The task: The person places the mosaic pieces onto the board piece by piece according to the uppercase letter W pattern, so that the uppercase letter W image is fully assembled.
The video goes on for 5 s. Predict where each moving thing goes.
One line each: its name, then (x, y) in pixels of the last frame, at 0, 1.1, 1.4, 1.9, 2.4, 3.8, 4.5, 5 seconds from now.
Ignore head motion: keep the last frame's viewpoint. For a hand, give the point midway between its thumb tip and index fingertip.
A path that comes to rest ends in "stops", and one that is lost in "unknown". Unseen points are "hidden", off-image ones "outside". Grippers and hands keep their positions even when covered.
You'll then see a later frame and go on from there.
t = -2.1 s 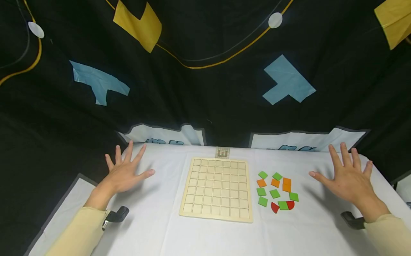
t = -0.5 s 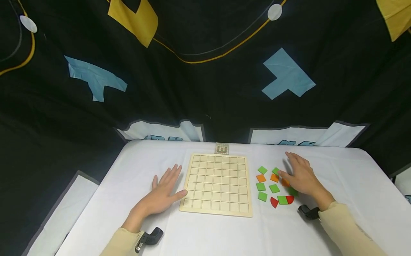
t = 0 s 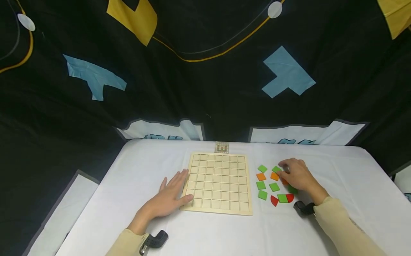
green square tile: (276, 169) (275, 165) (275, 166) (275, 164) (266, 161) (241, 166) (236, 171) (235, 171)
right hand: (273, 168) (272, 166) (271, 166) (271, 164) (263, 162) (237, 167) (232, 170) (231, 170)

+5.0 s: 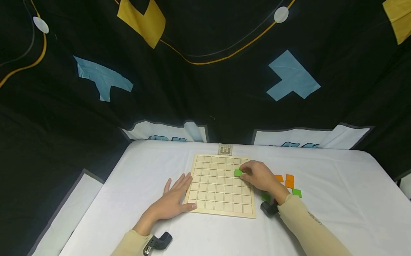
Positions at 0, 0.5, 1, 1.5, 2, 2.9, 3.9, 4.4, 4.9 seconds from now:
right hand: (235, 172) (234, 173) (234, 173) (238, 170) (253, 169) (283, 169) (285, 175) stops

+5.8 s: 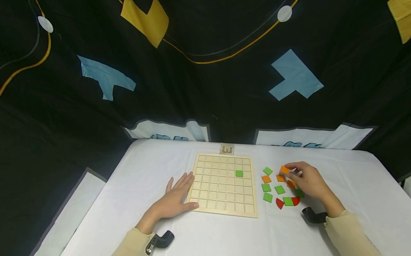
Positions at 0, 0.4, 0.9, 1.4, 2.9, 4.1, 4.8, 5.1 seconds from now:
orange square tile: (285, 170) (278, 170) (268, 172) (257, 175) (241, 180) stops
right hand: (280, 172) (273, 171) (263, 173) (253, 175) (236, 179) (236, 179) (243, 177) (253, 177)

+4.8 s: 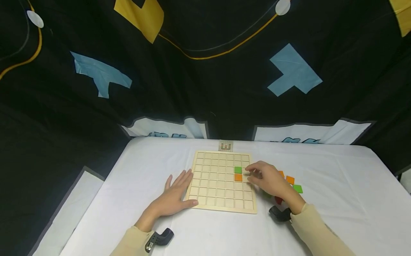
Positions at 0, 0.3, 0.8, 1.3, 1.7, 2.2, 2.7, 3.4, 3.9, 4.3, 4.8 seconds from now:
green square tile: (278, 185) (278, 185) (278, 185) (278, 185) (278, 185) (278, 185) (277, 185) (276, 181) (270, 179) (264, 178) (255, 181)
right hand: (242, 174) (251, 174) (266, 176) (273, 181) (273, 183) (272, 184) (272, 185) (271, 181) (264, 178) (258, 178) (250, 181)

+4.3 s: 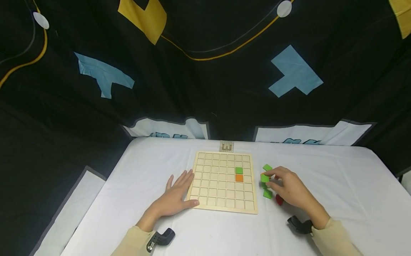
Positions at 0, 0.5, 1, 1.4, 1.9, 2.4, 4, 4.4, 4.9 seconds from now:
green square tile: (265, 178) (256, 182) (248, 183) (244, 185) (241, 185) stops
right hand: (259, 178) (251, 181) (243, 183) (239, 185) (236, 185) (236, 185) (234, 184) (239, 182) (255, 180)

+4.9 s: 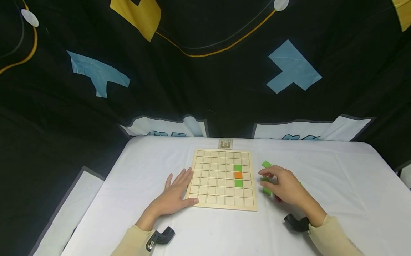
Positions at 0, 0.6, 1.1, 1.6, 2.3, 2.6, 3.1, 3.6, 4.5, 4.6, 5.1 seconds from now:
red quarter-circle tile: hidden (278, 198) (278, 195) (279, 195) (276, 197) (276, 197) (275, 197) (274, 195) (265, 192) (263, 192) (254, 191)
right hand: (254, 178) (268, 186) (270, 194) (271, 197) (270, 194) (269, 197) (267, 199) (266, 196) (258, 191) (256, 191) (246, 191)

